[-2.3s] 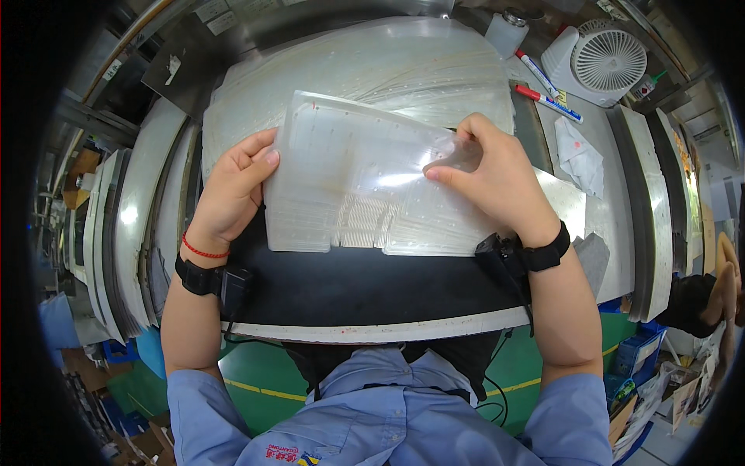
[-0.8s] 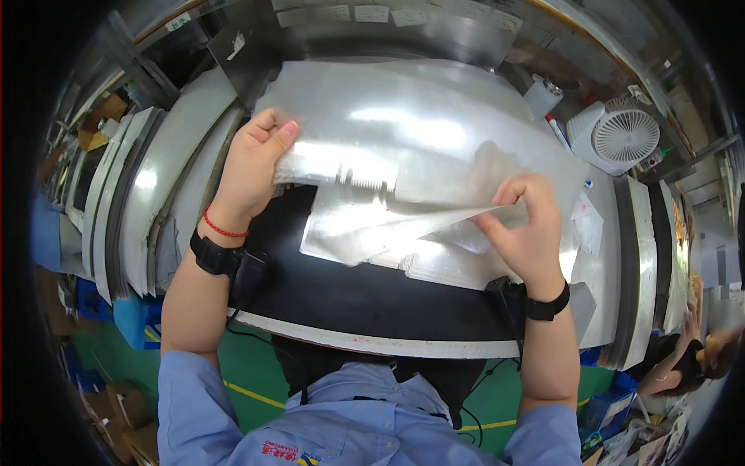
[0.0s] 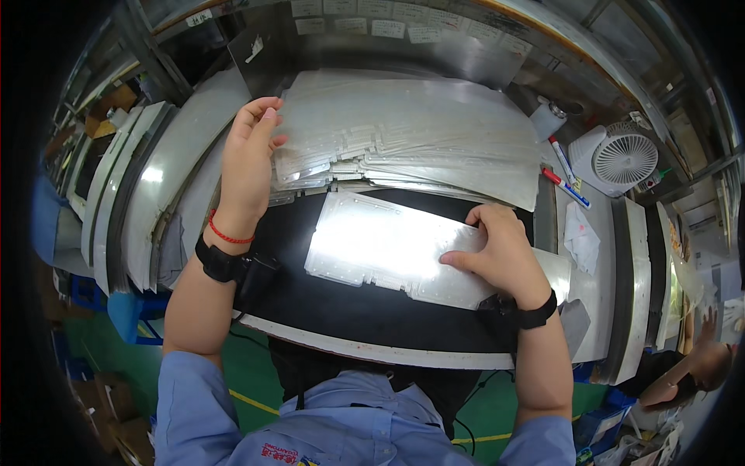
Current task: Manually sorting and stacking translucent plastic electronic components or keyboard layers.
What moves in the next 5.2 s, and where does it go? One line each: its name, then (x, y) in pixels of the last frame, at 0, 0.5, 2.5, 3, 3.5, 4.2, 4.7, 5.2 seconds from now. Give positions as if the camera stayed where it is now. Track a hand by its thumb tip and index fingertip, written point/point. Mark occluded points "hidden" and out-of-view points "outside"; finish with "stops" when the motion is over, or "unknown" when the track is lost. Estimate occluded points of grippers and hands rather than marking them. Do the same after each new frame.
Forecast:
stack of translucent plastic sheets: (421, 254) (419, 260) (427, 239) (435, 238) (435, 237) (433, 236) (435, 229) (434, 228)
left hand: (270, 111)/(280, 102) (279, 116)/(287, 106) (340, 171)/(354, 166) (334, 179)/(352, 158) (330, 172)/(348, 154) (336, 172)/(347, 156) (328, 162)/(345, 160) (349, 183)/(360, 169)
right hand: (449, 260)/(473, 228) (447, 267)/(474, 237) (458, 238)/(477, 214) (460, 236)/(482, 211) (461, 232)/(483, 208) (460, 233)/(481, 208) (465, 230)/(486, 209) (459, 230)/(477, 198)

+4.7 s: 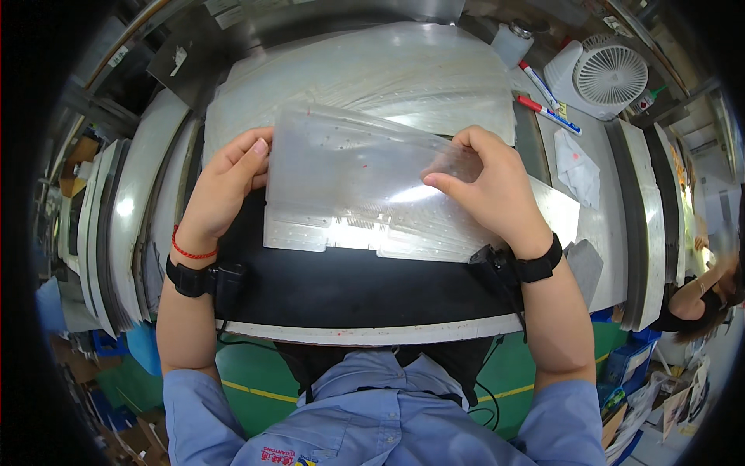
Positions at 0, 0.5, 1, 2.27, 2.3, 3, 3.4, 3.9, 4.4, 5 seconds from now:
stack of translucent plastic sheets: (398, 186) (397, 186) (398, 186) (402, 187) (402, 187) (398, 197) (398, 212) (398, 215) (395, 216) (396, 195)
left hand: (264, 145)/(286, 137) (291, 160)/(305, 142) (287, 162)/(301, 142) (280, 158)/(296, 152) (280, 158)/(295, 151) (260, 137)/(281, 133) (260, 132)/(281, 127) (258, 131)/(278, 123) (246, 127)/(266, 118) (282, 152)/(296, 126)
right hand: (434, 180)/(455, 152) (428, 182)/(442, 142) (427, 182)/(444, 140) (445, 160)/(462, 136) (445, 160)/(462, 136) (424, 196)/(441, 159) (421, 215)/(445, 173) (424, 220)/(448, 176) (423, 221)/(451, 182) (424, 199)/(451, 165)

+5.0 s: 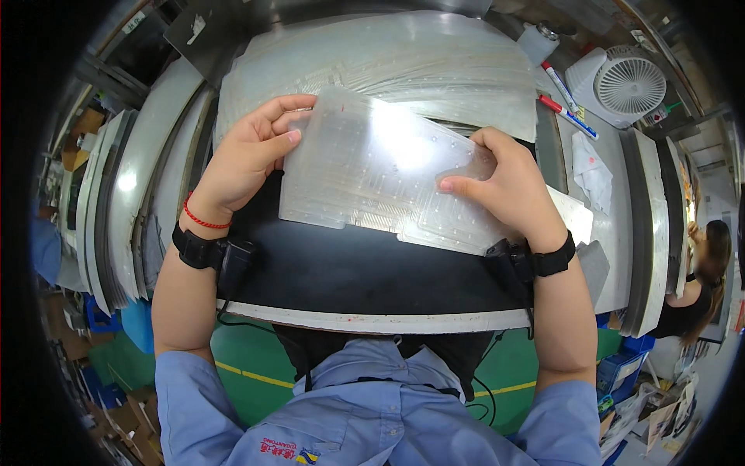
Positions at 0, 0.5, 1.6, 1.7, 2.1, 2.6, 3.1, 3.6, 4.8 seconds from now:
left hand: (302, 127)/(318, 102) (301, 125)/(314, 108) (300, 124)/(312, 114) (300, 123)/(312, 114) (292, 122)/(310, 110) (292, 122)/(311, 109) (295, 126)/(311, 107) (297, 132)/(315, 110) (199, 91)/(206, 80)
right hand: (445, 187)/(473, 156) (443, 185)/(462, 145) (447, 178)/(475, 152) (448, 180)/(476, 155) (451, 176)/(479, 155) (450, 178)/(478, 153) (449, 174)/(477, 151) (453, 176)/(480, 161) (449, 195)/(466, 164)

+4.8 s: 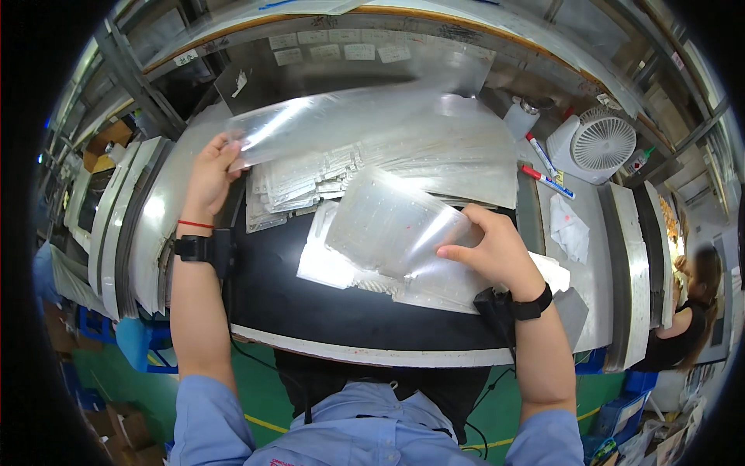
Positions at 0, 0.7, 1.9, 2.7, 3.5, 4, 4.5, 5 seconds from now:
stack of translucent plastic sheets: (419, 242) (425, 236) (423, 238) (423, 234) (421, 235) (422, 235) (420, 219) (419, 214)
translucent plastic sheet: (343, 114) (394, 140) hidden hidden hidden hidden hidden hidden
left hand: (237, 142)/(243, 133) (319, 199)/(341, 178) (328, 195)/(337, 179) (326, 188)/(334, 177) (325, 187)/(340, 184) (317, 179)/(337, 188) (350, 252)/(378, 227) (339, 208)/(384, 223)
right hand: (442, 254)/(457, 229) (454, 240)/(474, 223) (446, 242)/(464, 213) (450, 239)/(468, 220) (443, 241)/(459, 221) (445, 240)/(461, 222) (443, 229)/(455, 208) (440, 231)/(453, 205)

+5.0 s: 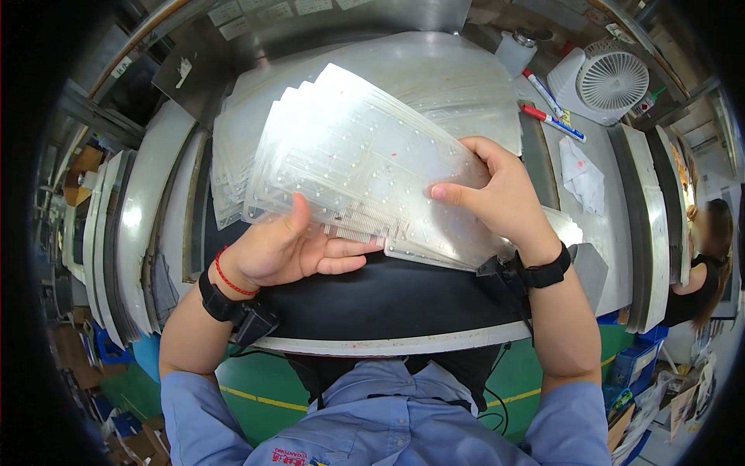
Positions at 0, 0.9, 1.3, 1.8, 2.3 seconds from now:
stack of translucent plastic sheets: (405, 175) (368, 177) (120, 182) (148, 196) (133, 204)
left hand: (301, 186)/(365, 192) (261, 165)/(274, 136) (116, 307)/(111, 301) (122, 301)/(117, 294) (193, 161)/(211, 156)
right hand: (433, 193)/(446, 159) (443, 187)/(464, 134) (492, 153)/(507, 128) (484, 146)/(490, 132) (458, 157)/(464, 143)

